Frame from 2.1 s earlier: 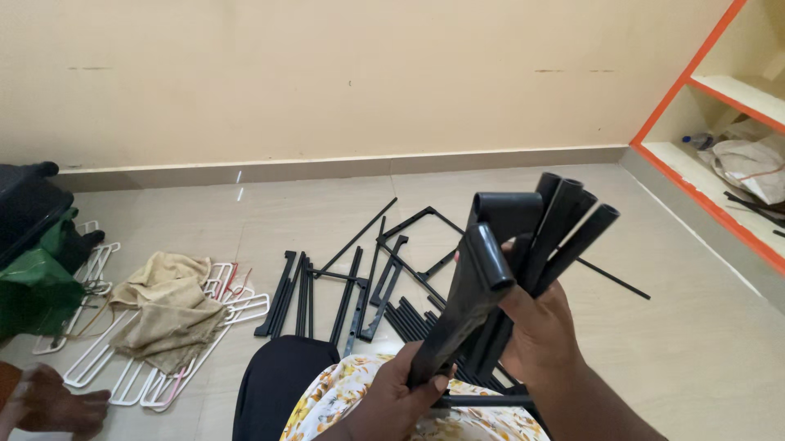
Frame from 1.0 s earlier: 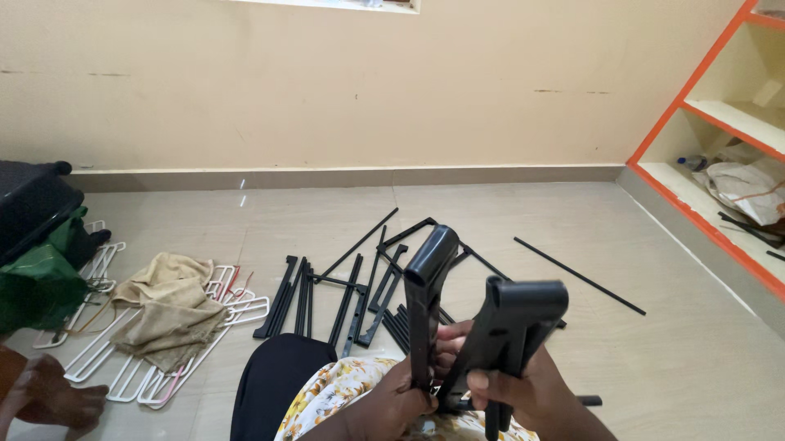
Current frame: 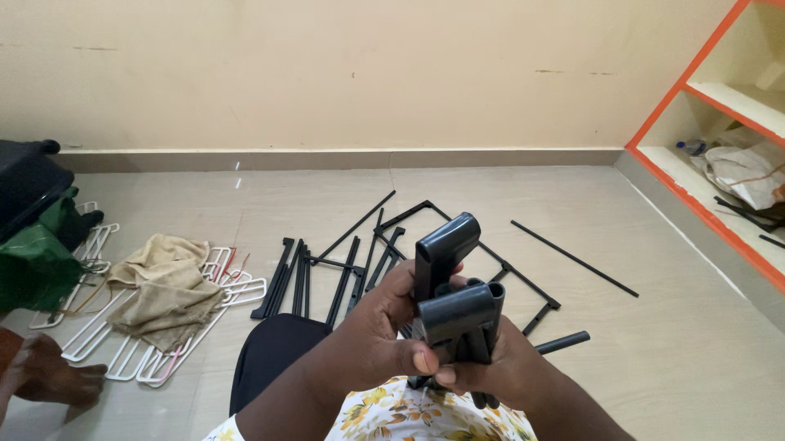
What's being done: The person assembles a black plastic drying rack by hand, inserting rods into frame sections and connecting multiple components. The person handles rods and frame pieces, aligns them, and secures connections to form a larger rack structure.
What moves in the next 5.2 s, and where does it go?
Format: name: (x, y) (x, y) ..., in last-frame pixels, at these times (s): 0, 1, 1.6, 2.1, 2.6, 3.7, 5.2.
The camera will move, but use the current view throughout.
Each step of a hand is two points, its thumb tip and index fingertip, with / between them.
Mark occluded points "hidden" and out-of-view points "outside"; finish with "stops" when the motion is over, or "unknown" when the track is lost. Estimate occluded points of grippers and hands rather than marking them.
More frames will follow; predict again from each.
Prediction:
black plastic rack frame section with attached rods: (451, 333) (402, 312) (406, 321) (419, 319) (433, 329) (402, 305) (431, 305)
black plastic crossbar with holes: (439, 269) (371, 261) (384, 269) (411, 274) (440, 279) (375, 234) (409, 249)
bunch of short black rods: (481, 343) (501, 290) (540, 294) (580, 306) (611, 326) outside (688, 202)
left hand: (417, 357)/(449, 266) (405, 283)/(393, 242) (422, 297)/(412, 266) (442, 312)/(428, 261) (467, 329)/(449, 278) (416, 241)/(398, 211) (438, 143)/(437, 168)
right hand: (443, 373)/(439, 334) (469, 316)/(486, 304) (535, 297)/(543, 255) (587, 303)/(593, 250) (642, 337)/(620, 259) (730, 195)/outside outside/(719, 162)

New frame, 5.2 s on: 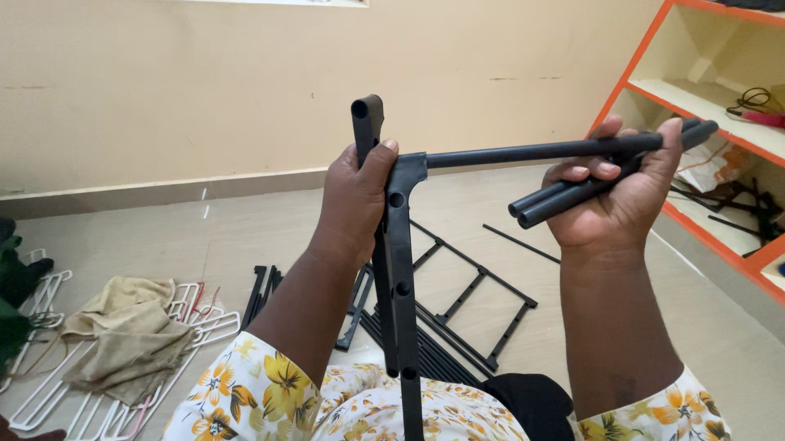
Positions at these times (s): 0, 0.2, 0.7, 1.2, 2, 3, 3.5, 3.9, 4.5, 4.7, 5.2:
black plastic rack frame section with attached rods: (402, 288) (402, 292) (418, 295) (380, 274) (340, 255) (352, 252) (339, 282) (356, 275) (369, 310) (355, 306) (359, 325)
black plastic crossbar with holes: (377, 239) (373, 213) (395, 259) (343, 256) (317, 251) (389, 251) (437, 228) (384, 246) (371, 283) (361, 278) (389, 261)
bunch of short black rods: (613, 174) (613, 174) (628, 173) (607, 215) (425, 357) (438, 333) (475, 295) (433, 310) (422, 327) (412, 326) (436, 315)
left hand: (392, 140)/(395, 163) (386, 142)/(387, 164) (428, 229)/(419, 215) (395, 284)/(381, 247) (396, 282)/(376, 253) (360, 282)/(376, 267) (333, 272)/(358, 294) (365, 279)/(391, 298) (344, 289)/(319, 246) (317, 255)/(300, 215) (333, 239)/(333, 221)
right hand: (692, 125)/(631, 136) (680, 120)/(636, 147) (689, 127)/(635, 159) (597, 178)/(589, 198) (410, 374)/(412, 329) (413, 361)/(416, 332) (442, 328)/(441, 319) (416, 350)/(410, 316) (418, 365)/(419, 348) (407, 364)/(411, 348) (424, 347)/(429, 328)

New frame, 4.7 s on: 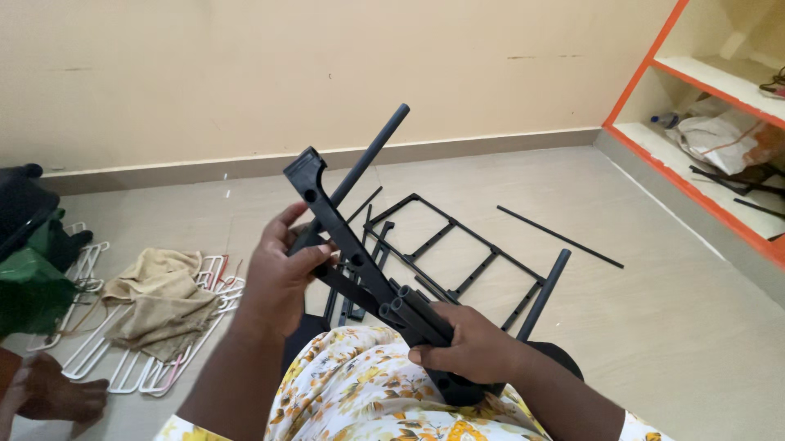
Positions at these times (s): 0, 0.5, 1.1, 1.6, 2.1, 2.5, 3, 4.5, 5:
black plastic rack frame section with attached rods: (362, 300) (365, 319) (349, 324) (335, 337) (330, 337) (334, 337) (342, 327) (331, 369) (324, 371)
black plastic crossbar with holes: (368, 272) (396, 254) (448, 247) (449, 272) (450, 288) (448, 290) (431, 270) (309, 314) (340, 311)
bunch of short black rods: (420, 321) (443, 311) (507, 303) (521, 323) (520, 334) (512, 336) (519, 302) (485, 298) (493, 303)
left hand: (323, 248)/(306, 207) (340, 232)/(340, 213) (356, 264)/(351, 243) (353, 256)/(354, 225) (348, 256)/(347, 225) (350, 259)/(352, 231) (336, 259)/(332, 209) (145, 363)/(188, 354) (150, 312)/(193, 309)
right hand: (414, 360)/(418, 343) (431, 343)/(437, 323) (483, 335)/(502, 325) (499, 347)/(505, 335) (499, 356)/(496, 329) (491, 356)/(490, 330) (498, 326)/(492, 295) (468, 306)/(449, 265) (486, 289)/(467, 272)

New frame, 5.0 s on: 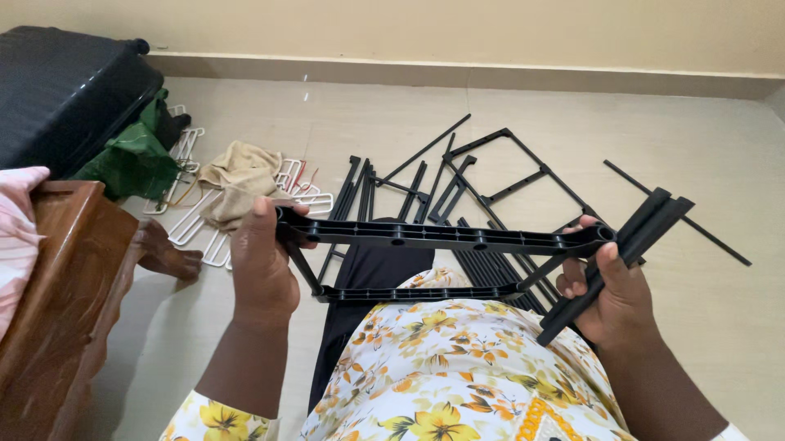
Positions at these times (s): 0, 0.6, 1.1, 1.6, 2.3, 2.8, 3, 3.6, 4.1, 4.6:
black plastic rack frame section with attached rods: (415, 294) (415, 295) (429, 285) (448, 295) (477, 299) (478, 301) (476, 302) (426, 300) (392, 300) (368, 321)
black plastic crossbar with holes: (439, 238) (449, 243) (423, 224) (397, 230) (404, 224) (403, 225) (400, 225) (386, 229) (394, 239) (305, 272)
bunch of short black rods: (616, 266) (624, 258) (602, 251) (582, 258) (574, 270) (572, 271) (571, 272) (574, 276) (607, 272) (519, 229)
left hand: (257, 200)/(292, 205) (273, 222)/(311, 221) (266, 192)/(263, 159) (547, 251)/(574, 205) (541, 241)/(568, 199) (548, 245)/(575, 200) (540, 244)/(573, 203) (535, 250)/(557, 210) (545, 276)/(539, 255) (477, 246)/(483, 205)
right hand: (614, 248)/(588, 224) (629, 245)/(597, 231) (595, 233)/(564, 219) (552, 255)/(534, 230) (542, 263)/(537, 250) (536, 265)/(539, 252) (534, 270)/(537, 256) (535, 274)/(533, 258) (565, 264)/(554, 246) (485, 240)/(473, 223)

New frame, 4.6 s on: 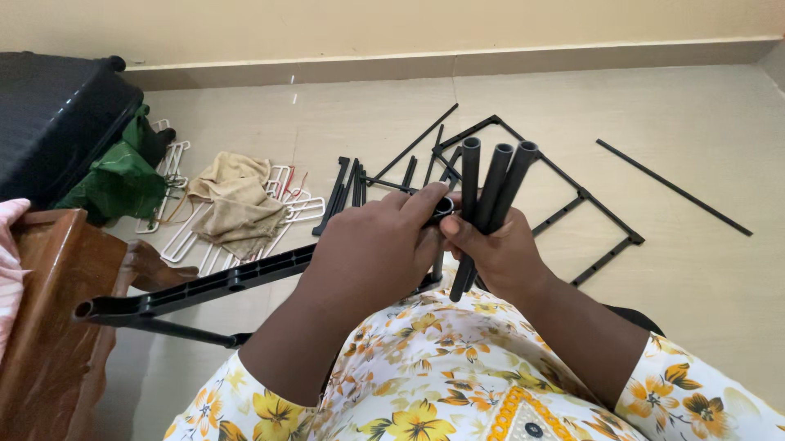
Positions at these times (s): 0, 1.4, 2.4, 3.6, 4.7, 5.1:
black plastic rack frame section with attached rods: (337, 312) (331, 237) (352, 190) (251, 226) (270, 210) (273, 211)
black plastic crossbar with holes: (270, 269) (356, 151) (474, 197) (454, 225) (462, 238) (462, 246)
bunch of short black rods: (487, 211) (544, 199) (528, 263) (521, 197) (677, 175) (675, 150)
left hand: (437, 231)/(441, 189) (435, 229)/(420, 206) (462, 243)/(488, 237) (434, 150)/(467, 144) (480, 164)/(507, 173) (488, 168)/(506, 182)
right hand: (453, 224)/(442, 207) (506, 194)/(519, 174) (511, 291)/(492, 280) (481, 237)/(509, 215) (666, 210)/(711, 191) (645, 202)/(716, 201)

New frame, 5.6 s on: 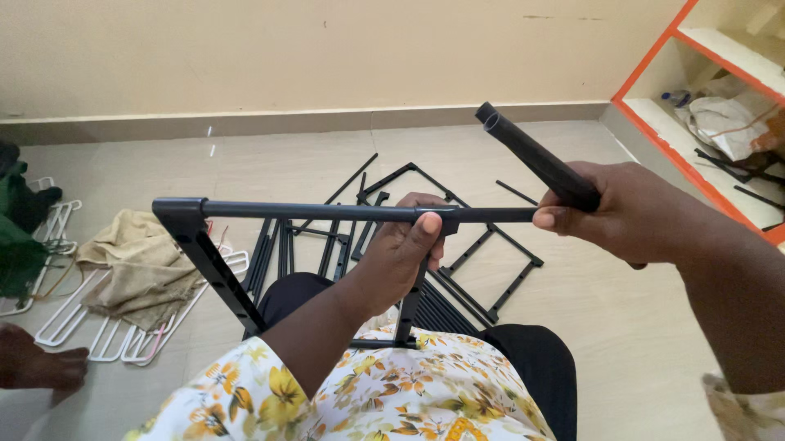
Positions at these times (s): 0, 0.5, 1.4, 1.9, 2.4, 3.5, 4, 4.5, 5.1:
black plastic rack frame section with attached rods: (218, 276) (215, 206) (262, 285) (285, 295) (294, 293) (307, 300) (310, 283) (299, 290) (302, 294)
black plastic crossbar with holes: (415, 279) (418, 230) (349, 206) (365, 217) (379, 222) (388, 249) (393, 242) (392, 247) (413, 268)
bunch of short black rods: (552, 172) (600, 98) (551, 273) (597, 278) (577, 268) (566, 301) (692, 269) (668, 254) (676, 264)
left hand: (431, 220)/(443, 220) (409, 317)/(397, 298) (387, 242)/(398, 252) (390, 247)/(404, 250) (401, 255)/(416, 258) (407, 278)/(417, 286) (414, 274)/(425, 282) (412, 279)/(418, 299) (434, 297)/(431, 299)
right hand: (543, 223)/(562, 222) (566, 139)/(581, 136) (516, 272)/(497, 259) (607, 278)/(548, 301) (535, 267)/(517, 275) (505, 309)/(496, 307) (680, 246)/(642, 239) (600, 248)/(614, 264) (589, 276)/(622, 299)

